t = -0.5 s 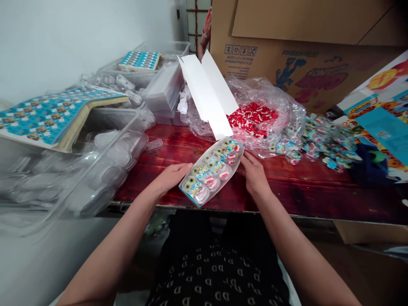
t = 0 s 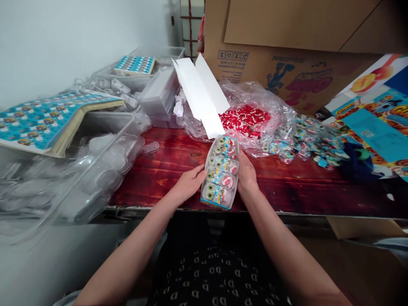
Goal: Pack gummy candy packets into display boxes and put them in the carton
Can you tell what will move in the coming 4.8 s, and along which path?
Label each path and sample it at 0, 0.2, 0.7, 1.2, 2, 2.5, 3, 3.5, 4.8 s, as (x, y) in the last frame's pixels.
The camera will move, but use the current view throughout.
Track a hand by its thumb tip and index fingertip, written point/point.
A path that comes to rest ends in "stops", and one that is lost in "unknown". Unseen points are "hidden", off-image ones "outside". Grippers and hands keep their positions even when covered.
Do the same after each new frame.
blue display box with white lid: (221, 172) (230, 172) stops
clear gummy candy packet: (223, 164) (223, 164) (223, 164) (223, 164) (223, 164) (223, 164) (223, 164) (246, 150) (261, 155)
left hand: (208, 170)/(209, 166) (216, 174)/(216, 169) (221, 167)/(216, 155) (218, 159)/(212, 146) (240, 181)/(237, 163) (230, 176)/(223, 155) (230, 177)/(222, 155) (222, 159)/(217, 142) (238, 161)/(235, 163)

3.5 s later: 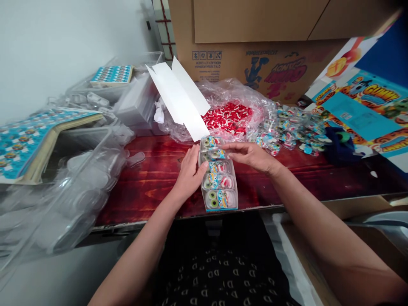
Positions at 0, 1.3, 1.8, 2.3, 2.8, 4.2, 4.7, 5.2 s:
clear gummy candy packet: (216, 156) (218, 163) (219, 165) (225, 164) (239, 136) hidden hidden hidden
left hand: (206, 163)/(200, 145) (218, 165)/(216, 166) (216, 164)/(214, 170) (217, 171)/(218, 160) (206, 153)/(207, 137) unknown
right hand: (227, 157)/(220, 148) (229, 165)/(222, 162) (230, 167)/(226, 159) (245, 166)/(238, 150) (246, 143)/(246, 139) unknown

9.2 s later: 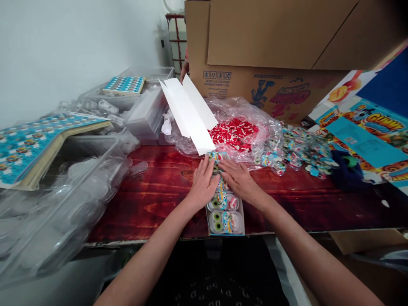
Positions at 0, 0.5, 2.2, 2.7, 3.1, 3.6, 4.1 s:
clear gummy candy packet: (221, 166) (221, 166) (221, 166) (221, 166) (231, 168) (223, 180) (224, 181)
left hand: (216, 175)/(214, 159) (215, 165)/(212, 155) unknown
right hand: (223, 172)/(216, 164) (218, 162)/(214, 158) (239, 192)/(231, 188) (238, 188)/(232, 181) (239, 169)/(237, 166) (227, 180)/(221, 175) (224, 185)/(220, 181)

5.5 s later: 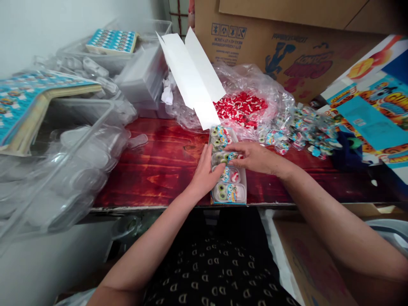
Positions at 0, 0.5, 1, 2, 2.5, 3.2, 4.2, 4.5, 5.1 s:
clear gummy candy packet: (227, 157) (231, 143) (226, 141) (277, 165) (277, 165) (276, 167) (276, 168) (276, 168) (272, 168)
left hand: (224, 165)/(214, 143) (225, 138)/(223, 123) (223, 135)/(223, 126) (225, 154)/(224, 155) (222, 157)/(221, 157) (231, 154)/(231, 154) (229, 156)/(228, 158) (229, 156)/(229, 158) (227, 156)/(233, 158)
right hand: (230, 162)/(221, 154) (229, 150)/(220, 134) (234, 141)/(231, 120) (284, 164)/(282, 162) (284, 165)/(283, 162) (282, 168)/(282, 162) (282, 168)/(283, 163) (282, 168)/(283, 163) (277, 169)/(279, 160)

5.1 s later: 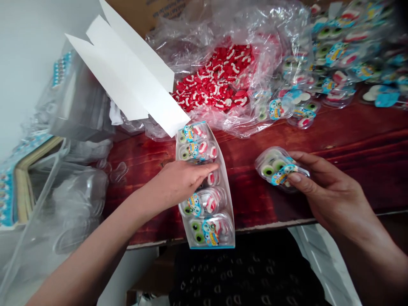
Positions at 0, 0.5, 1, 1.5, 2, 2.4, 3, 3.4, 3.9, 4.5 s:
clear gummy candy packet: (280, 170) (212, 168) (197, 174) stops
left hand: (202, 174)/(216, 167) (178, 172)/(186, 152) (181, 172)/(184, 165) (184, 175)/(189, 169) (183, 164)/(186, 146) (186, 165)/(187, 147) (185, 166)/(186, 148) (185, 166)/(187, 148) (182, 156)/(182, 138) (179, 159)/(182, 141)
right hand: (286, 175)/(291, 155) (207, 179)/(208, 157) (192, 172)/(192, 171) (195, 173)/(192, 169) (200, 152)/(196, 149) (211, 158)/(202, 147) (207, 157)/(207, 158) (207, 159)/(204, 160) (195, 142)/(189, 132) (189, 150)/(186, 144)

